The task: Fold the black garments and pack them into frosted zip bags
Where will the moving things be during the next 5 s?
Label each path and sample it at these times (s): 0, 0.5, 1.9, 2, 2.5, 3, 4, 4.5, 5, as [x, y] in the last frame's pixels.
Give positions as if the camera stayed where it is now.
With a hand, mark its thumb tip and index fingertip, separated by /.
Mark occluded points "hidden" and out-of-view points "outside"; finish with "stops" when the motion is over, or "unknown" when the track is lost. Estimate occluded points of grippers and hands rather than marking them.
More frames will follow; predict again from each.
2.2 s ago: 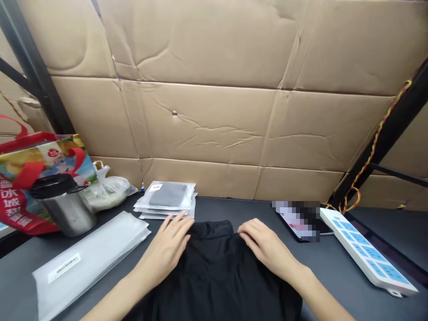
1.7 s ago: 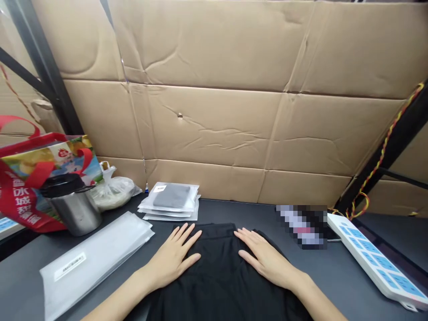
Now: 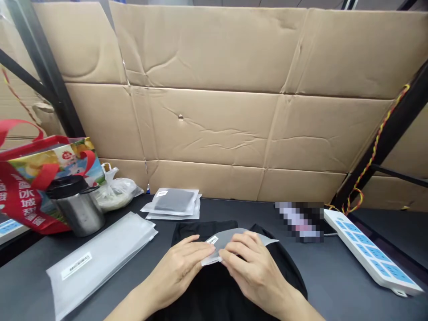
frosted zip bag with barcode label: [234, 241] [232, 240] [237, 242] [235, 241] [159, 244] [103, 246] [99, 250] stops
black garment: hidden hidden [224, 264] [225, 264] [271, 225] [233, 270] [241, 254] [229, 254] [233, 282]
left hand: [203, 262]/[219, 253] [197, 258]/[212, 247] [207, 271]/[230, 239] [198, 272]/[230, 241] unknown
right hand: [228, 258]/[220, 257] [273, 243]/[265, 241] [244, 266]/[229, 264] [243, 271]/[228, 268] [280, 231]/[284, 216] [213, 309]/[211, 276] [283, 232]/[279, 222] [275, 235]/[273, 237] [283, 256]/[280, 258]

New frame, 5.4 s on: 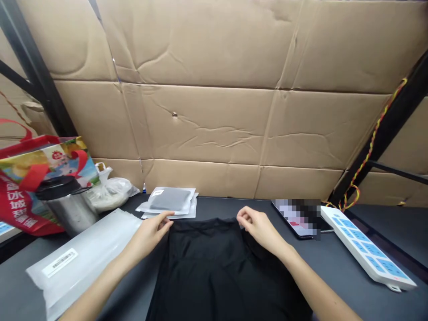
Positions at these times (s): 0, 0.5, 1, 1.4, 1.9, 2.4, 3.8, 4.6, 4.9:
frosted zip bag with barcode label: [169, 200] [169, 200] [169, 200] [169, 200] [169, 200] [169, 200] [214, 236] [221, 234] [220, 238]
left hand: [172, 222]/[176, 216] [192, 266]/[199, 239] [198, 256]/[202, 229] [197, 264]/[200, 232] [176, 317]/[196, 286] [188, 246]/[189, 224] [192, 244]/[201, 240] [186, 242]/[195, 239] [188, 246]/[197, 244]
right hand: [240, 219]/[237, 222] [263, 239]/[253, 219] [234, 241]/[225, 225] [237, 240]/[229, 222] [240, 242]/[231, 229] unknown

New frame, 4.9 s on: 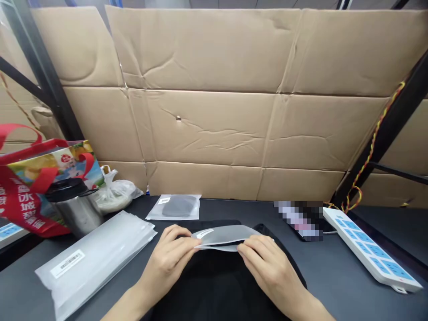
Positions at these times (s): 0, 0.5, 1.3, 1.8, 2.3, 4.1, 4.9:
frosted zip bag with barcode label: [226, 237] [234, 243] [219, 237] [115, 229] [106, 240] [99, 247] [99, 247]
black garment: hidden [225, 259] [281, 219] [238, 244] [239, 262] [232, 288] [230, 268]
left hand: [194, 245]/[203, 243] [210, 271]/[220, 235] [199, 250]/[217, 232] [77, 256]/[97, 229] [128, 254]/[133, 247] outside [193, 239]/[197, 222]
right hand: [248, 253]/[238, 253] [234, 256]/[226, 257] [300, 214]/[292, 206] [269, 222]/[269, 211] [271, 236]/[271, 225] [275, 294]/[274, 295] [266, 251]/[267, 246]

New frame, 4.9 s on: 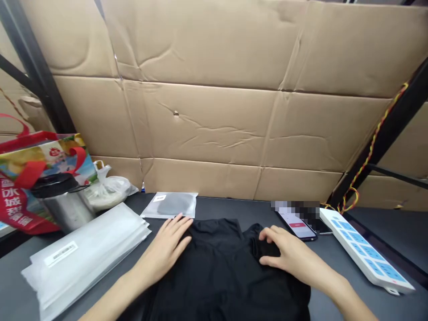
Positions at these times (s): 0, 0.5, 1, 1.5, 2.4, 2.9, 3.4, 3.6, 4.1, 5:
frosted zip bag with barcode label: [171, 205] [171, 205] [171, 205] [171, 205] [195, 187] [220, 237] [227, 241] [214, 239] [217, 240] [213, 245]
left hand: [187, 238]/[192, 220] [191, 259]/[198, 234] [186, 259]/[191, 234] [194, 247]/[199, 229] [175, 203]/[187, 188] [197, 249]/[212, 238] [193, 250]/[206, 246] [183, 243]/[198, 240] [183, 245]/[196, 245] [185, 253]/[209, 240]
right hand: [262, 252]/[263, 246] [267, 234]/[267, 241] [254, 252]/[250, 229] [260, 248]/[256, 226] [265, 234]/[260, 223] [250, 250]/[236, 241] [205, 260]/[196, 261] [242, 251]/[234, 252] [250, 261]/[241, 258] [277, 230]/[274, 220]

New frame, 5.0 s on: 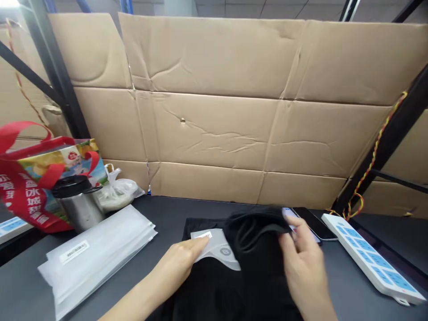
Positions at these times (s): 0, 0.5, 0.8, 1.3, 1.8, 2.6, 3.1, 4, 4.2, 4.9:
frosted zip bag with barcode label: [217, 247] [150, 245] [105, 244] [101, 243] stops
black garment: [261, 245] [242, 265] [240, 271] [260, 263] [255, 260] [236, 256] [245, 285] [230, 265] [228, 263] [236, 262]
right hand: [280, 232]/[278, 223] [232, 284]/[230, 273] [227, 270]/[224, 258] [296, 243]/[292, 235] [277, 234]/[274, 231] [281, 243]/[279, 243] [296, 263]/[293, 263] [244, 217]/[242, 223] [249, 223]/[244, 214] [276, 225]/[271, 224]

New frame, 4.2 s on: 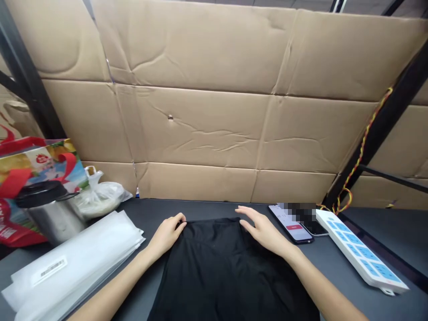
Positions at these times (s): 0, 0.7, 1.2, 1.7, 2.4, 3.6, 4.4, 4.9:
left hand: [186, 222]/[186, 225] [183, 215]/[185, 214] [194, 223]/[201, 214] [189, 230]/[193, 215] [177, 224]/[183, 216] [172, 217]/[176, 214] [170, 222]/[177, 219] [170, 222]/[177, 219]
right hand: [242, 225]/[237, 215] [269, 225]/[264, 224] [251, 226]/[242, 218] [252, 230]/[249, 220] [250, 227]/[245, 219] [261, 226]/[257, 220] stops

